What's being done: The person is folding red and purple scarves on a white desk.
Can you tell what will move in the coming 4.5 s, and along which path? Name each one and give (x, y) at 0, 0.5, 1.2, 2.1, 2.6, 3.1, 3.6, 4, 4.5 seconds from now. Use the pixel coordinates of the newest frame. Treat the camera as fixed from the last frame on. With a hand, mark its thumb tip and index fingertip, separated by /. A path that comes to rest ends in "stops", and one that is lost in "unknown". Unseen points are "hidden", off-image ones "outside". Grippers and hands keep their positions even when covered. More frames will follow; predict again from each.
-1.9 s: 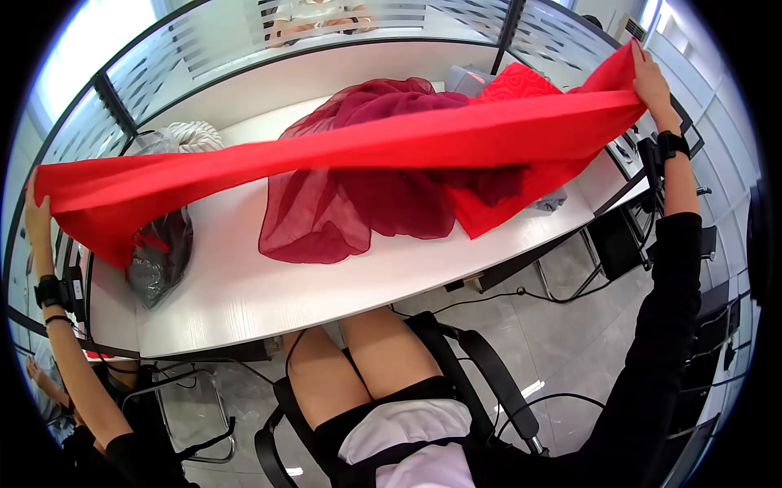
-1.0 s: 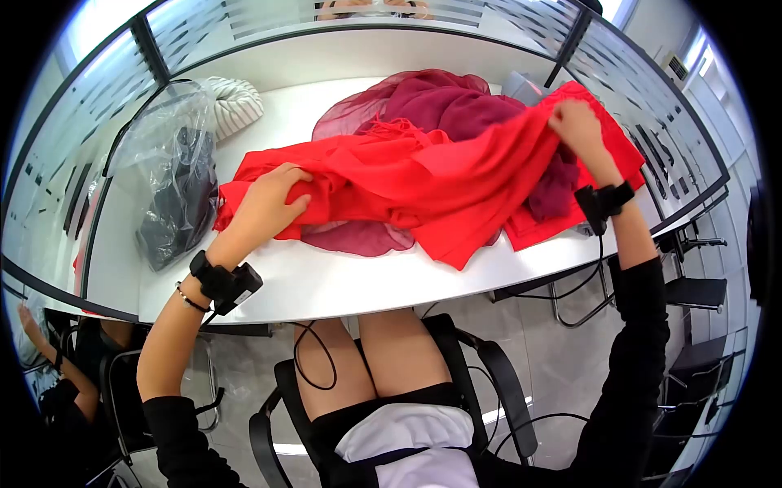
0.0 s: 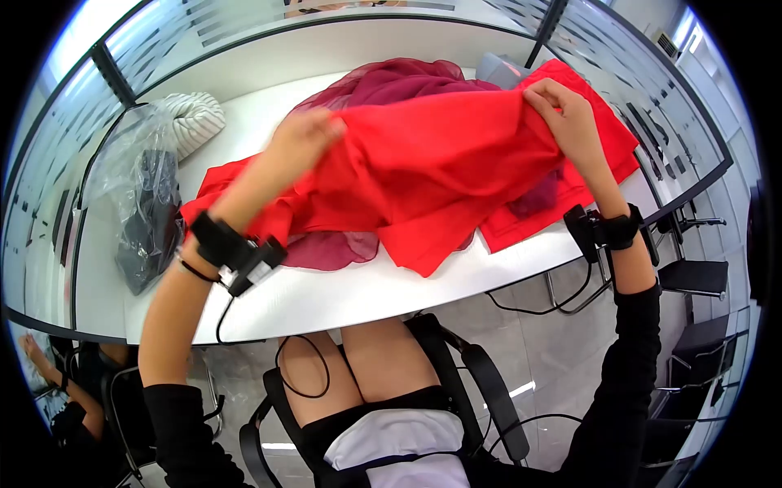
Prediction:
red fringed scarf: (403, 171) (407, 178) (395, 173) (389, 188) (385, 199) (347, 201) (333, 195) (340, 204) (316, 185)
left hand: (341, 126)/(335, 132) (324, 17)/(327, 21) (332, 91)/(335, 101) (325, 113)/(334, 116) (294, 142)/(287, 137) (213, 234)/(205, 228) (110, 177)/(118, 165) unknown
right hand: (530, 95)/(528, 96) (543, 141)/(542, 144) (522, 108)/(514, 109) (496, 104)/(490, 115) (475, 154)/(483, 143) (424, 125)/(423, 115) (534, 77)/(532, 80) (677, 60)/(670, 57) unknown

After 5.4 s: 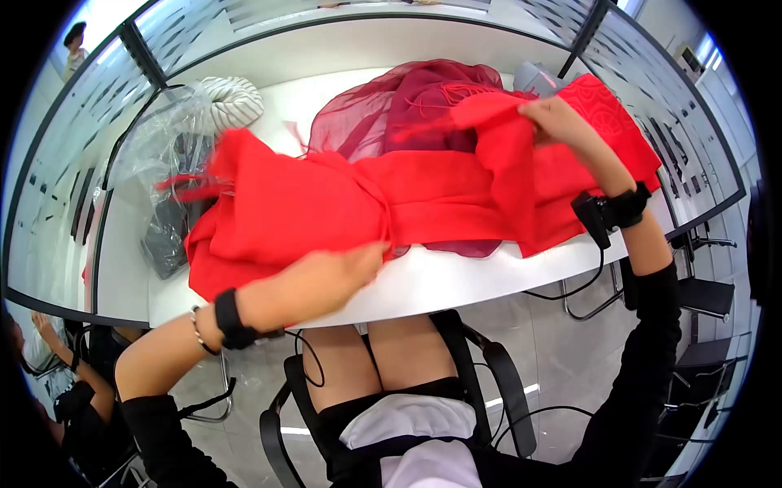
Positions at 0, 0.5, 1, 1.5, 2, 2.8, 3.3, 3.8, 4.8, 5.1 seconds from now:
red fringed scarf: (397, 198) (405, 201) (413, 201) (400, 201) (398, 202) (393, 213) stops
left hand: (360, 273)/(377, 251) (375, 222)/(363, 209) (345, 178)/(327, 172) (383, 175)/(374, 175) (390, 177)/(384, 181) (393, 190)/(388, 184) (392, 191)/(388, 185) (391, 188)/(385, 186) (386, 178)/(379, 165) (385, 178)/(379, 165)
right hand: (520, 104)/(526, 127) (502, 154)/(503, 125) (476, 134)/(480, 137) (432, 129)/(424, 142) (404, 158)/(415, 156) (400, 177)/(403, 173) (401, 181)/(402, 176) (402, 176)/(400, 171) stops

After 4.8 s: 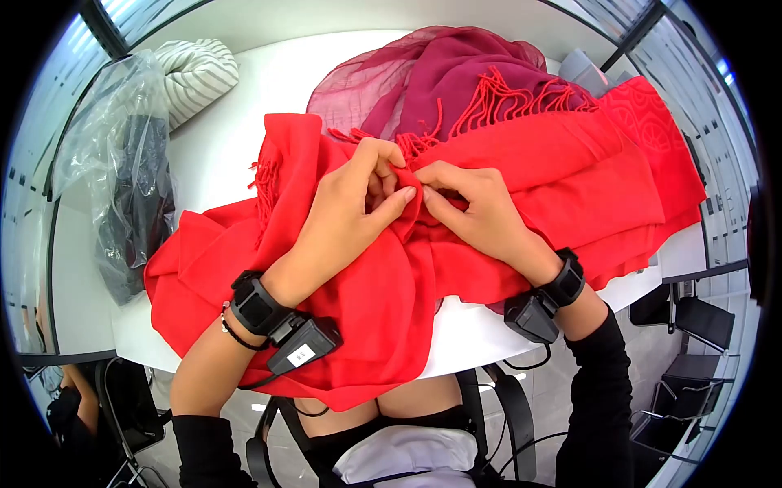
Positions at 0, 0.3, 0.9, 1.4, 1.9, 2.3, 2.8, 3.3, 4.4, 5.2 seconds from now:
red fringed scarf: (409, 250) (409, 250) (409, 252) (420, 253) (435, 256) (485, 308) (462, 225) (406, 129) (558, 55) (600, 76)
left hand: (409, 191)/(400, 169) (407, 190)/(398, 169) (404, 198)/(402, 169) (388, 185)/(377, 181) (226, 38)/(199, 39) unknown
right hand: (425, 193)/(422, 183) (426, 192)/(422, 178) (424, 201)/(411, 182) (436, 195)/(430, 162) (618, 167)/(628, 143) (667, 197)/(684, 193) (675, 161)/(681, 152) (712, 124)/(710, 114) unknown

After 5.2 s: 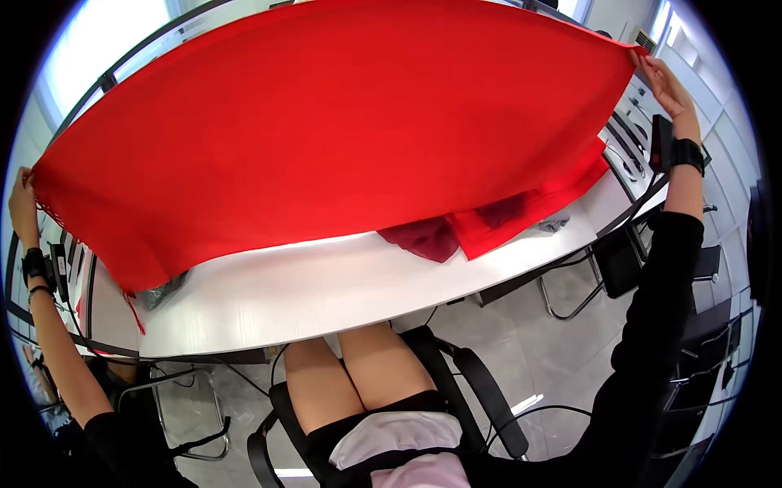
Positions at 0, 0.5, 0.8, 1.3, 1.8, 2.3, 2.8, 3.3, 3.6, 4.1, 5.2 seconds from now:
red fringed scarf: (342, 122) (339, 138) (344, 147) (352, 138) (361, 171) (347, 197) (356, 201) (356, 204) (358, 204) (357, 207) (341, 166)
left hand: (30, 176)/(31, 176) (39, 181)/(40, 182) (39, 182)/(39, 182) (34, 176)/(35, 172) (39, 186)/(39, 182) (42, 192)/(42, 191) stops
right hand: (651, 56)/(638, 48) (600, 59)/(596, 56) (611, 56)/(607, 57) (657, 64)/(650, 58) (626, 96)/(620, 93) (608, 102)/(606, 98) (600, 111)/(595, 104) (594, 116)/(590, 109) (592, 117)/(588, 111) (588, 128)/(587, 124) (625, 88)/(626, 92)

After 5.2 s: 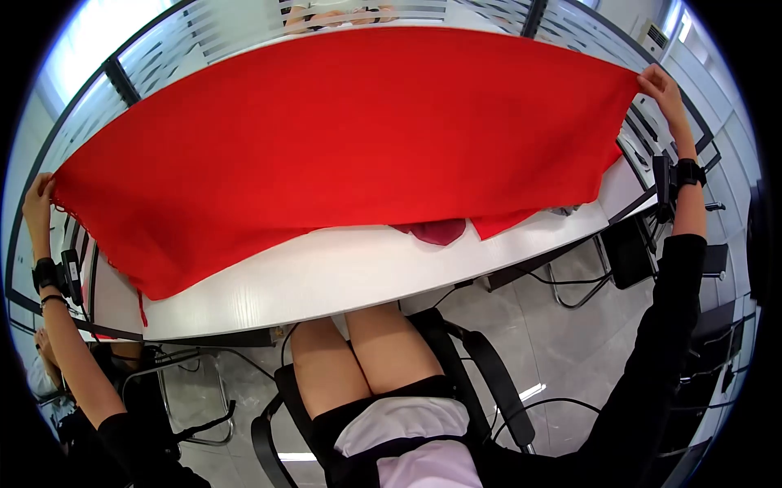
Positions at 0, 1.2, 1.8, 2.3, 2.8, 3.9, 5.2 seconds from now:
red fringed scarf: (354, 137) (332, 177) (333, 181) (344, 171) (348, 174) (343, 175) (338, 178)
left hand: (49, 179)/(50, 177) (77, 151)/(75, 155) (303, 159)/(295, 164) (340, 193)/(331, 193) (343, 196)/(341, 187) (346, 209)/(344, 198) (348, 212)/(346, 200)
right hand: (639, 75)/(640, 79) (605, 56)/(606, 56) (371, 125)/(374, 124) (354, 180)/(355, 178) (360, 193)/(355, 187) (366, 206)/(360, 192) (364, 205)/(359, 192)

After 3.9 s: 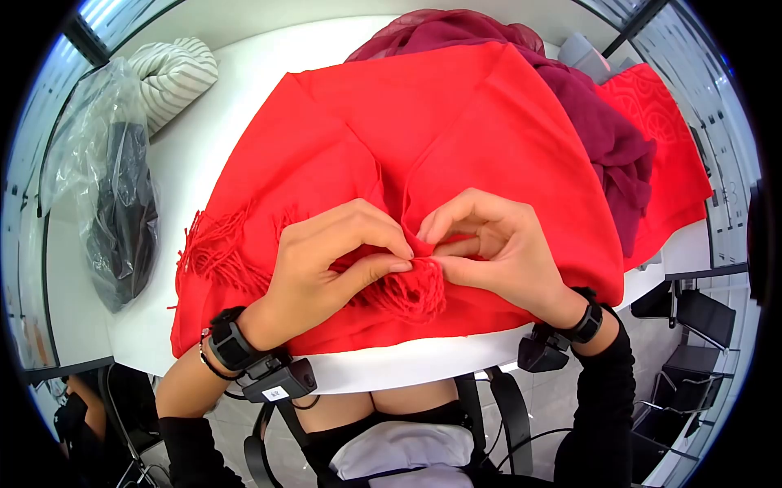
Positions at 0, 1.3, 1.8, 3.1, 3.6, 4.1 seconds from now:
red fringed scarf: (401, 193) (390, 199) (392, 202) (405, 196) (438, 197) (457, 181)
left hand: (399, 264)/(402, 249) (401, 267)/(404, 251) (403, 266)/(406, 247) (398, 231)/(381, 185) (353, 99)/(353, 83) (372, 78)/(370, 64)
right hand: (438, 265)/(432, 237) (436, 268)/(434, 243) (435, 266)/(434, 250) (415, 257)/(410, 247) (412, 279)/(410, 265) (416, 285)/(416, 268)

